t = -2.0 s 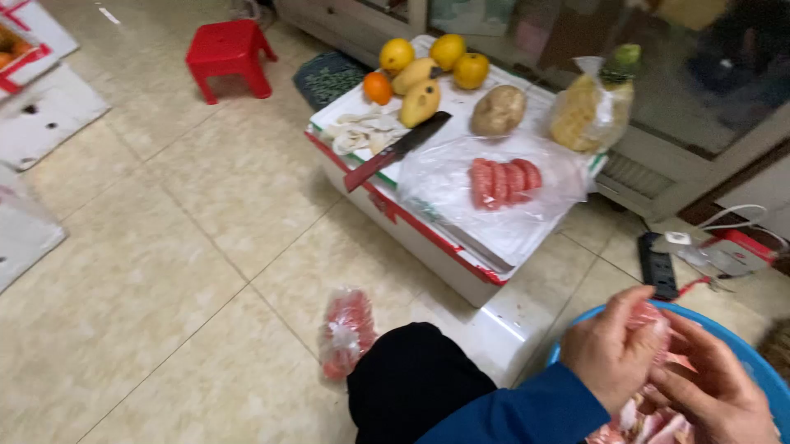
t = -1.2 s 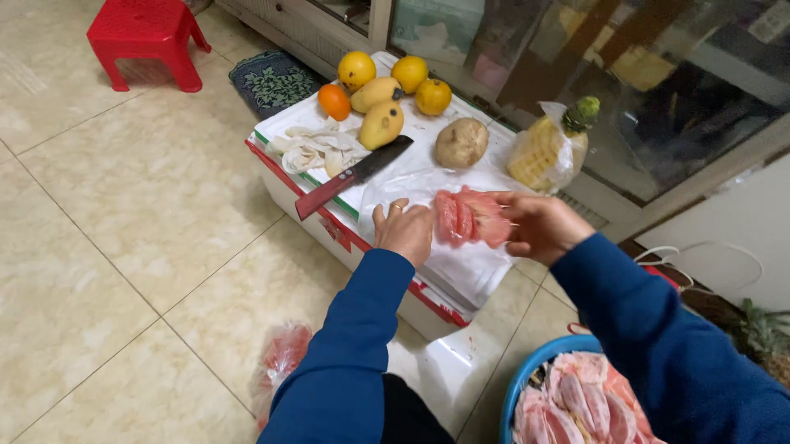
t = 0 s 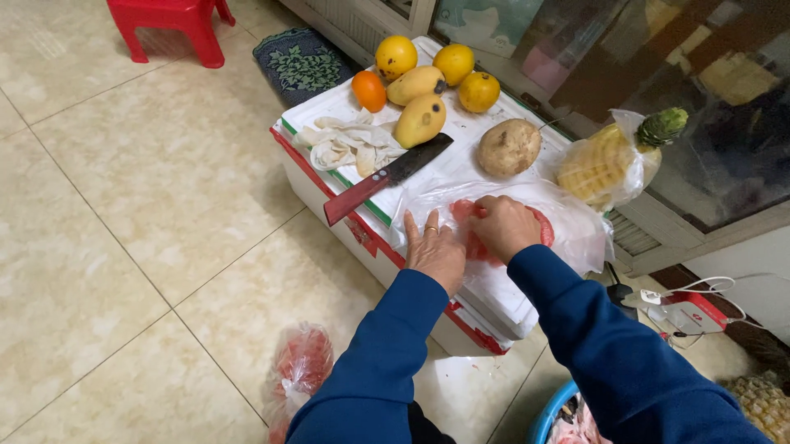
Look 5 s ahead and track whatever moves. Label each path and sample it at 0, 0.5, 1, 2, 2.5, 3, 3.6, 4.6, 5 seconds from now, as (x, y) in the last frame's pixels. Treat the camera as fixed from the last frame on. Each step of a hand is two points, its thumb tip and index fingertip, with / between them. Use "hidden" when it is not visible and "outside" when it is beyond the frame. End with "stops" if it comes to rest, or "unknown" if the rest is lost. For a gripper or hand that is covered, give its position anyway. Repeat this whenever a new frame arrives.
peeled pink pomelo segment: (467, 222) (481, 235) stops
clear open plastic bag with pomelo segments: (500, 232) (508, 243) (527, 244) (521, 250) stops
left hand: (449, 257)/(453, 254) (474, 237)/(470, 222) (655, 272)/(676, 245) outside outside (699, 431)/(713, 435) (718, 431)/(716, 442) (685, 423)/(685, 425) (675, 423)/(670, 413)
right hand: (471, 218)/(476, 208) (582, 289)/(580, 263) outside outside outside outside outside outside outside

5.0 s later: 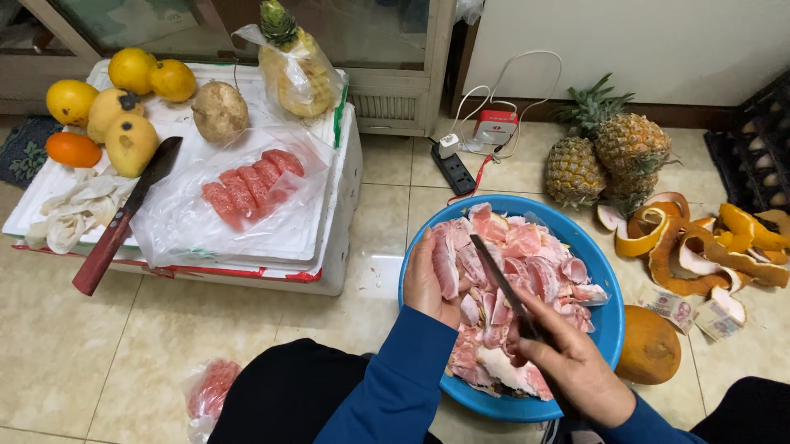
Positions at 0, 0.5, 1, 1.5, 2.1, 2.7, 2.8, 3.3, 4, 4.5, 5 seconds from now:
pink pomelo segment with membrane and seeds: (446, 263) (442, 259) (461, 263) (474, 276) (455, 258) (471, 267) (470, 267) (467, 265) (474, 280) (466, 278) (484, 286)
knife with brown wooden handle: (523, 317) (515, 343) (501, 320) (518, 243) (528, 339) (505, 309) (507, 313) (500, 319) (511, 254) (536, 324) (523, 304)
left hand: (424, 237)/(435, 229) (425, 232)/(437, 225) (440, 245)/(455, 235) (465, 239)/(480, 245) (440, 235)/(450, 242) (452, 250)/(461, 250) (451, 249)/(460, 259) (446, 244)/(454, 234) (462, 244)/(473, 241) (450, 246)/(461, 251) (466, 260)/(478, 249)
right hand: (523, 350)/(513, 292) (501, 358)/(501, 300) (486, 339)/(489, 280) (545, 275)/(527, 239) (513, 361)/(506, 293) (493, 332)/(485, 273) (499, 336)/(483, 279) (494, 345)/(484, 283) (536, 290)/(514, 248) (525, 349)/(526, 273) (511, 327)/(515, 256)

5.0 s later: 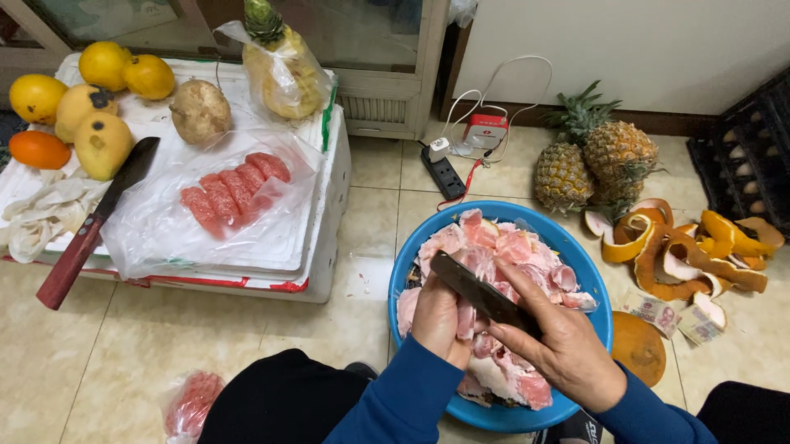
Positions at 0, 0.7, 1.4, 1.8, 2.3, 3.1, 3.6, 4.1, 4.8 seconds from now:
pink pomelo segment with membrane and seeds: (469, 292) (474, 305) (489, 320) (487, 316) (501, 312) (442, 264) (452, 267) (468, 272) (472, 274)
knife with brown wooden handle: (509, 313) (529, 303) (557, 287) (549, 310) (554, 311) (473, 361) (499, 378) stops
left hand: (452, 266)/(464, 255) (466, 270)/(473, 264) (492, 292)/(508, 272) (491, 289)/(499, 282) (507, 304)/(508, 286) (424, 240)/(441, 234) (436, 243)/(448, 238) (450, 245)/(455, 241) (447, 245)/(455, 242)
right hand: (496, 336)/(501, 263) (529, 308)/(502, 271) (570, 279)/(528, 253) (567, 308)/(512, 283) (569, 311)/(523, 296) (483, 385)/(476, 332) (507, 299)/(508, 294) (480, 277)/(481, 266) (485, 290)/(486, 262)

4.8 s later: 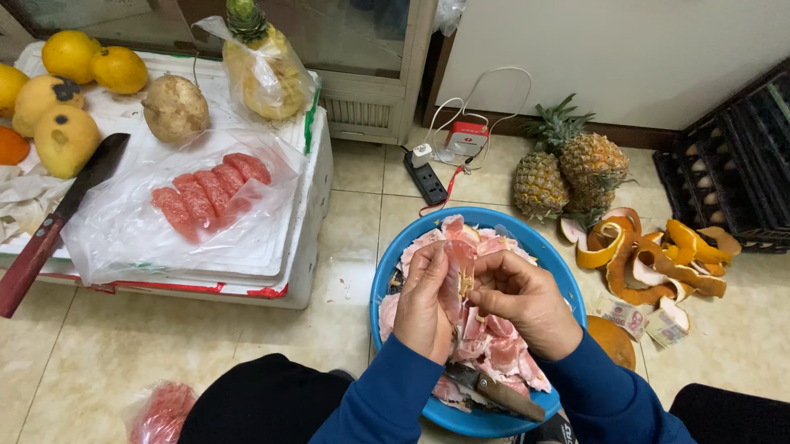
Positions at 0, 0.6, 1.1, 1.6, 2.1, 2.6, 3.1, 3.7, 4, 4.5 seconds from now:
pink pomelo segment with membrane and seeds: (458, 281) (456, 279) (455, 278) (455, 280) (459, 282) (464, 291) (468, 280) (471, 286) (459, 286) (434, 270)
left hand: (434, 252)/(441, 249) (438, 254)/(444, 245) (435, 256)/(442, 245) (432, 255)/(443, 246) (438, 258)/(450, 252) (442, 263)/(459, 261) (478, 274)/(461, 240) (471, 274)/(479, 255) (442, 267)/(460, 253) (404, 261)/(414, 230)
right hand: (471, 297)/(472, 269) (471, 306)/(470, 268) (469, 305)/(469, 266) (472, 307)/(472, 268) (481, 294)/(476, 274) (483, 279)/(480, 275) (491, 278)/(486, 279) (489, 280)/(490, 286) (496, 278)/(497, 285) (474, 306)/(468, 311)

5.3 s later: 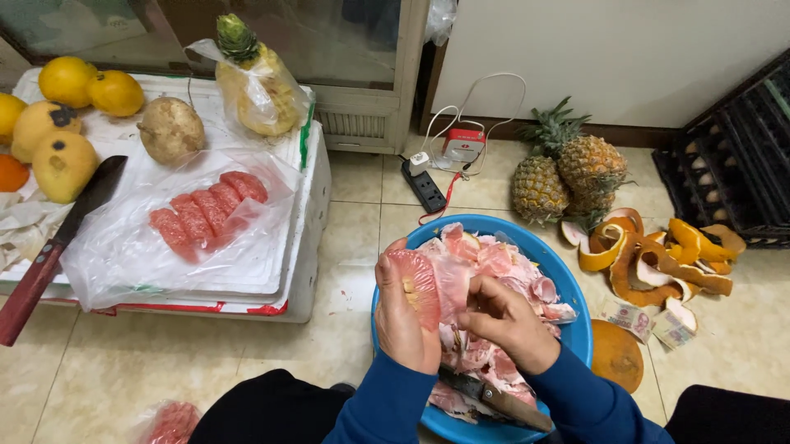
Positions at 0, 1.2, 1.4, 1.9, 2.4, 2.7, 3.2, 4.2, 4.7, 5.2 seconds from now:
pink pomelo segment with membrane and seeds: (417, 286) (419, 284) (441, 289) (397, 279) (414, 288) (448, 291) (489, 293) (490, 300) (493, 312) (487, 309)
left hand: (378, 264)/(406, 240) (416, 255)/(415, 261) (444, 261)/(440, 267) (388, 245)/(402, 245) (415, 263)/(410, 243) (447, 270)/(433, 250) (471, 278)/(464, 262) (469, 280)/(476, 278) (483, 283)/(508, 287) (491, 300)/(487, 273)
right hand: (463, 323)/(461, 300) (481, 318)/(490, 319) (488, 313)/(482, 247) (516, 313)/(515, 307) (538, 342)/(541, 317) (485, 333)/(487, 274) (538, 276)/(523, 246) (511, 283)/(511, 255) (508, 293)/(508, 254) (496, 305)/(496, 265)

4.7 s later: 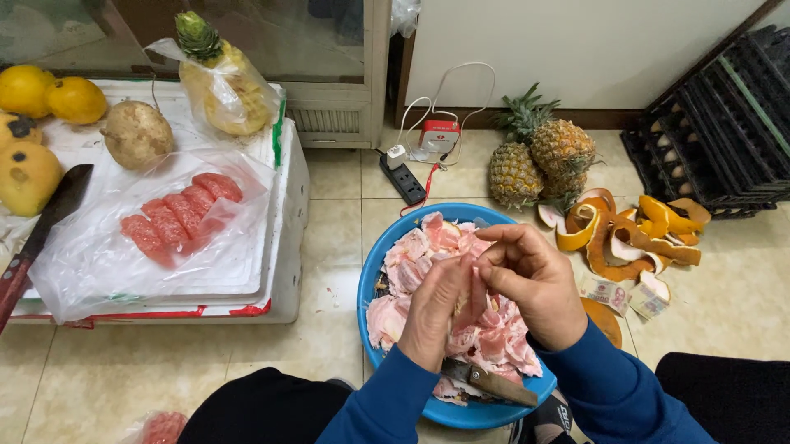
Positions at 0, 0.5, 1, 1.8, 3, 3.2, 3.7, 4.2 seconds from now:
pink pomelo segment with membrane and seeds: (470, 292) (463, 290) (438, 287) (424, 274) (459, 304) (442, 296) (436, 276) (448, 273)
left hand: (457, 264)/(483, 267) (467, 281)/(463, 255) (413, 259)/(428, 247) (425, 260)/(409, 236) (452, 275)/(458, 263) (433, 270)/(439, 256) (399, 256)/(431, 235) (426, 266)/(434, 239)
right hand: (484, 273)/(481, 235) (472, 286)/(470, 246) (491, 279)/(489, 247) (449, 303)/(448, 298) (520, 243)/(523, 243) (547, 243)/(554, 249) (510, 297)/(519, 292) (459, 273)/(461, 265)

